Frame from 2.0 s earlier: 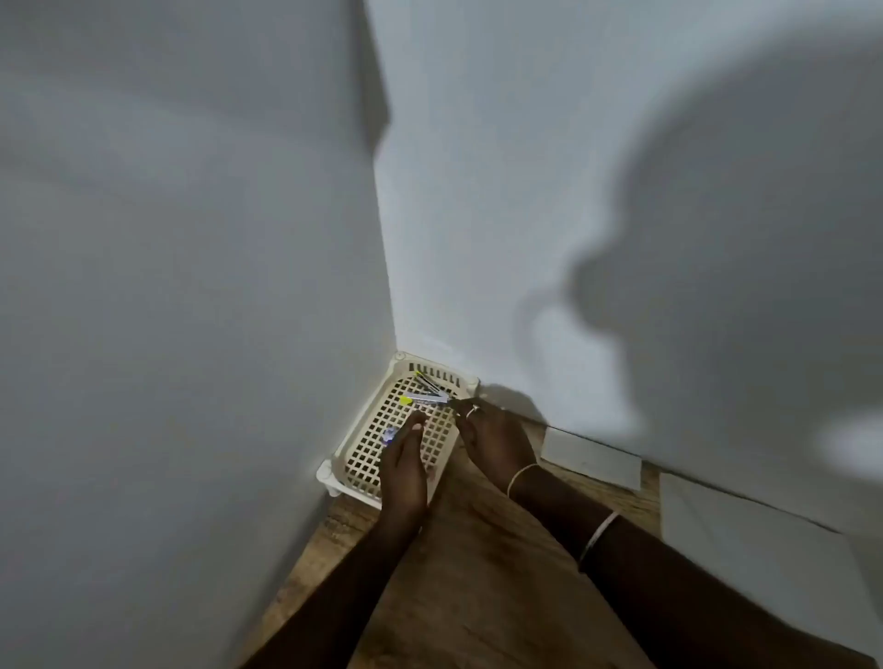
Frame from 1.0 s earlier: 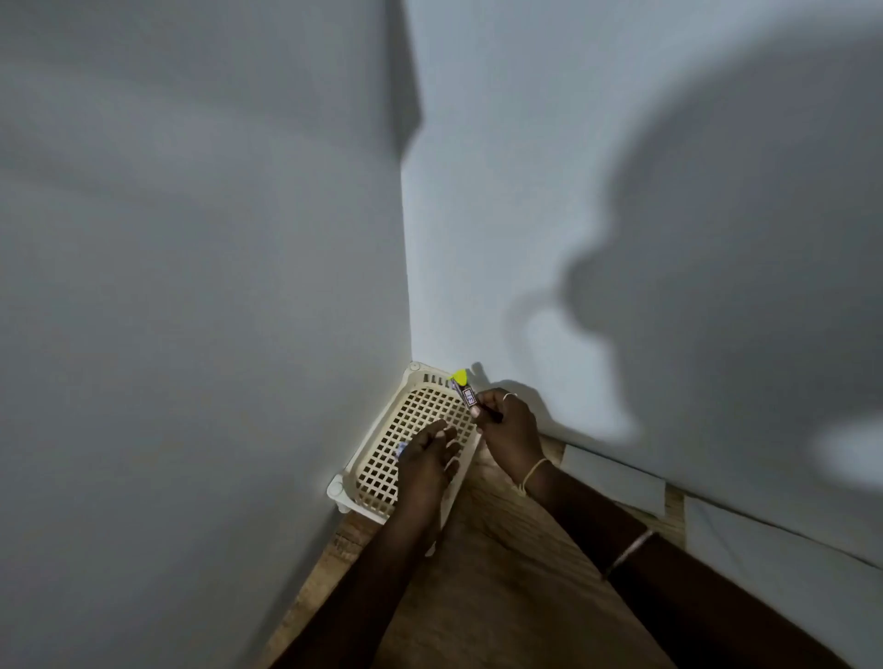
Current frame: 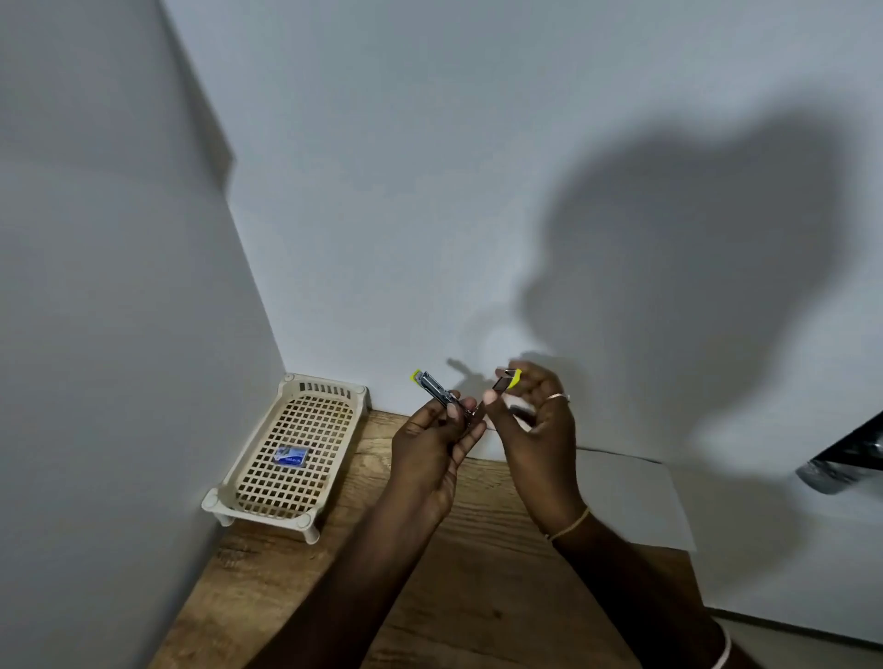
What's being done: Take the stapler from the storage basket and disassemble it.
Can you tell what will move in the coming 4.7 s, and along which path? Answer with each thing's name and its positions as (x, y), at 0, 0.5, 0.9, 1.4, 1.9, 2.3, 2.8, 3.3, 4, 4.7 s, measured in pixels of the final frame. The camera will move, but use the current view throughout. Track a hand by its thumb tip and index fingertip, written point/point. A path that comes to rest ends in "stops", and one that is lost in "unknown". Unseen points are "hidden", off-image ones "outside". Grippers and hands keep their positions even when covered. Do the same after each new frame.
small metal stapler with yellow tips: (466, 400) (435, 402) (434, 404) (428, 411) (420, 422) (426, 430) (438, 438) (428, 433) (432, 434) (465, 508)
left hand: (465, 412)/(464, 402) (455, 422)/(462, 404) (454, 428)/(459, 407) (449, 436)/(453, 414) (439, 448)/(444, 432) (444, 449)/(445, 439) (448, 458)/(451, 439) (429, 433)/(432, 421) (432, 435)/(431, 429) (443, 514)/(437, 506)
right hand: (490, 393)/(505, 371) (447, 376)/(418, 376) (440, 382)/(415, 381) (446, 398)/(423, 393) (440, 422)/(431, 419) (452, 425)/(438, 427) (451, 431)/(444, 434) (459, 420)/(451, 416) (442, 450)/(443, 412) (479, 521)/(481, 492)

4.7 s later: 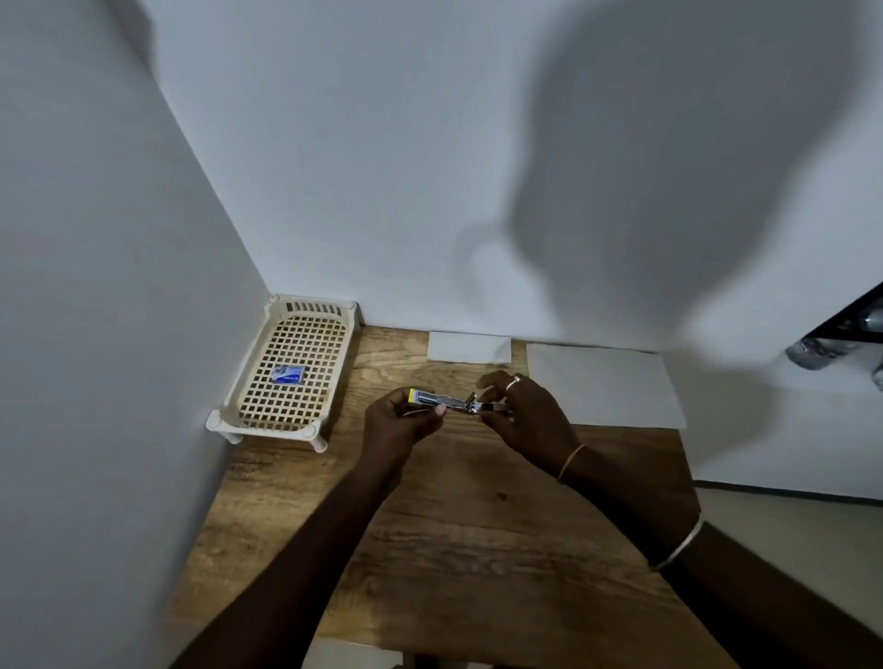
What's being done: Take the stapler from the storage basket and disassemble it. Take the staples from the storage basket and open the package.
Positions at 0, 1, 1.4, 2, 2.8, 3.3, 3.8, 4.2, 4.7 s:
small metal stapler with yellow tips: (465, 404) (471, 448) (446, 443) (461, 457) stops
small blue staple box: (287, 374) (287, 374) (287, 374) (283, 373) (352, 348) (409, 355) (418, 362) (423, 374) (424, 375)
left hand: (443, 412)/(437, 405) (444, 468)/(441, 441) (420, 445)/(418, 416) (265, 390)/(269, 367) (351, 364)/(334, 348) (404, 370)/(393, 354) (413, 369)/(406, 354) (419, 384)/(413, 371) (421, 387)/(414, 373)
right hand: (480, 415)/(479, 388) (491, 461)/(488, 436) (475, 425)/(471, 414) (310, 377)/(313, 353) (361, 358)/(371, 330) (424, 369)/(442, 336) (459, 367)/(452, 359) (455, 378)/(446, 376) (454, 380)/(452, 388)

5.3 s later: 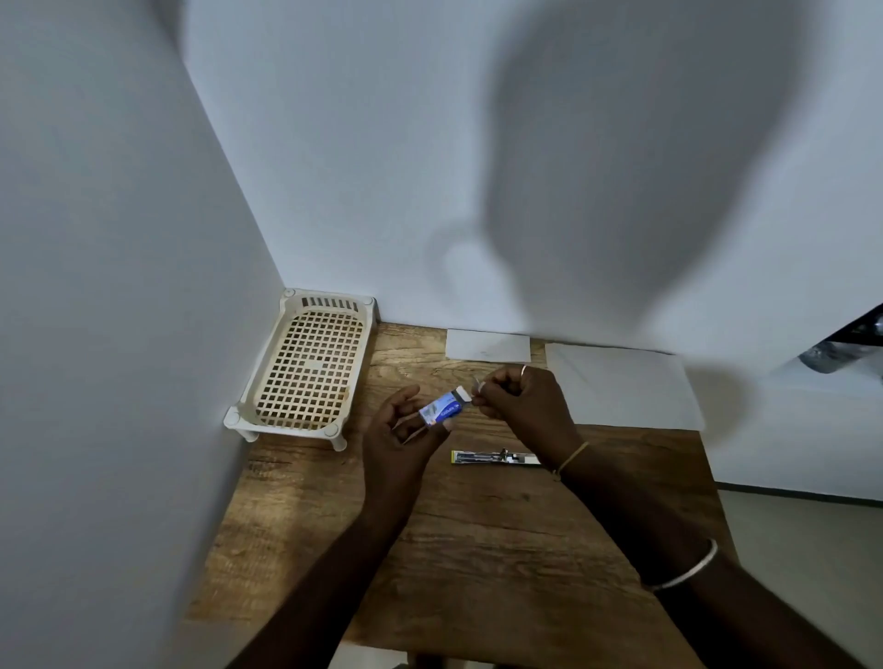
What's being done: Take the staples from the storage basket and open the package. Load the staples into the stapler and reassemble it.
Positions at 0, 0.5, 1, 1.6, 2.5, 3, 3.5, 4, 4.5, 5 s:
small metal stapler with yellow tips: (501, 458) (501, 458) (501, 458) (501, 458) (501, 458) (501, 458) (501, 458) (501, 458) (501, 458) (472, 455)
small blue staple box: (443, 407) (415, 475) (416, 474) hidden hidden hidden hidden hidden hidden hidden
thin strip of metal staples: (479, 388) (426, 442) (446, 436) (467, 439) hidden hidden hidden hidden hidden hidden
left hand: (448, 426)/(419, 390) (441, 479)/(405, 461) (429, 472)/(402, 448) (466, 435)/(465, 430) (444, 434)/(441, 428) (441, 439)/(438, 428) (438, 441)/(434, 431) (436, 441)/(432, 430) (435, 441)/(432, 429) (458, 462)/(460, 450)
right hand: (479, 386)/(479, 394) (427, 444)/(432, 455) (450, 441)/(452, 452) (469, 444)/(469, 441) (478, 455)/(479, 447) (481, 456)/(481, 440) (475, 452)/(476, 447) (476, 452)/(478, 449) (477, 451)/(478, 451) (476, 455)/(486, 451)

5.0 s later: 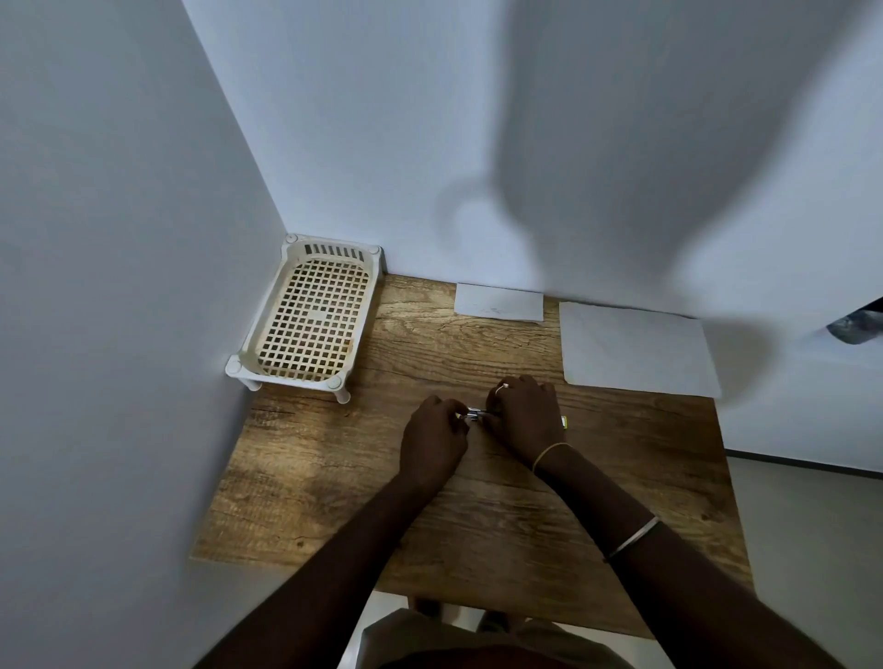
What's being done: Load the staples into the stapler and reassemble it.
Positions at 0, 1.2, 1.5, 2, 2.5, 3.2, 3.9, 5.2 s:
small metal stapler with yellow tips: (480, 415) (488, 415) (492, 415) (496, 417) (490, 421) (496, 426) (507, 428) (495, 432)
left hand: (463, 420)/(466, 409) (472, 413)/(478, 405) (479, 416)/(479, 408) (480, 422)/(480, 413) (475, 434)/(484, 420) (479, 443)/(486, 426) (480, 439)/(487, 426) (479, 435)/(480, 448)
right hand: (482, 414)/(492, 410) (476, 416)/(491, 414) (481, 415)/(489, 413) (486, 417)/(490, 417) (489, 421)/(494, 426) (493, 429)/(493, 430) (495, 420)/(498, 426) (501, 451)/(504, 444)

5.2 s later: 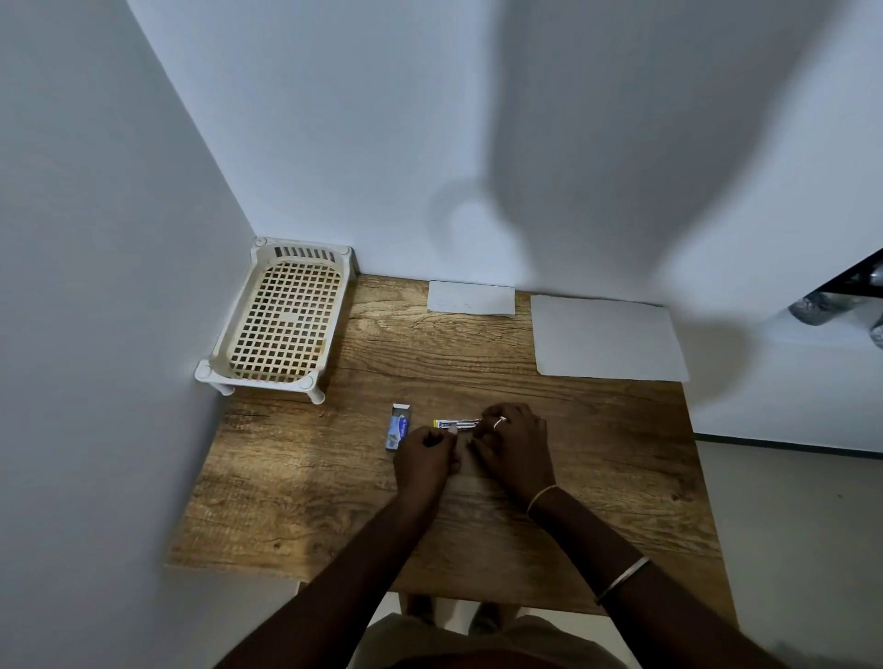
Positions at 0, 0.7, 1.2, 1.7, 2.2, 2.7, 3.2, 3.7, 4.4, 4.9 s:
small metal stapler with yellow tips: (469, 425) (461, 418) (452, 418) (452, 418) (452, 418) (452, 418) (452, 418) (452, 418) (452, 418) (461, 419)
left hand: (452, 429)/(454, 441) (418, 425)/(429, 436) (452, 412)/(458, 409) (454, 399)/(461, 398) (430, 399)/(430, 392) (428, 399)/(430, 393) (430, 398)/(432, 393) (430, 400)/(431, 394) stops
right hand: (475, 443)/(478, 436) (452, 444)/(463, 433) (463, 420)/(458, 413) (460, 403)/(461, 398) (457, 410)/(457, 408) (456, 415)/(457, 411) (457, 414)/(458, 408) (456, 414)/(459, 411) (463, 418)/(463, 407) (476, 422)/(476, 416)

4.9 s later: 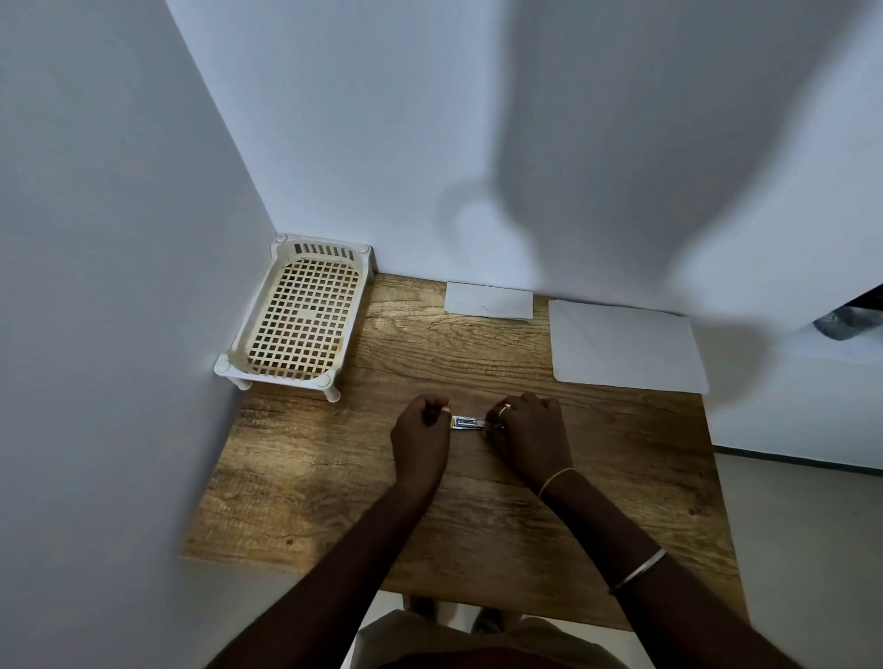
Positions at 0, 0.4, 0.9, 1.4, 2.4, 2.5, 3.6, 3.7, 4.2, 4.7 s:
small metal stapler with yellow tips: (476, 423) (475, 423) (480, 423) (475, 427) (509, 430) (510, 431) (474, 432) (474, 433) (488, 446) (500, 443)
left hand: (444, 410)/(445, 400) (443, 430)/(449, 411) (440, 432)/(447, 411) (444, 437)/(452, 415) (452, 447)/(459, 407) (452, 444)/(462, 406) (456, 445)/(463, 412) (469, 456)/(467, 413) (480, 465)/(481, 418) (487, 467)/(492, 416)
right hand: (492, 427)/(491, 421) (491, 433)/(489, 426) (489, 427)/(489, 413) (481, 431)/(484, 427) (556, 449)/(553, 425) (563, 445)/(556, 429) (493, 434)/(474, 418) (495, 435)/(476, 421) (508, 454)/(505, 448) (511, 452)/(506, 419)

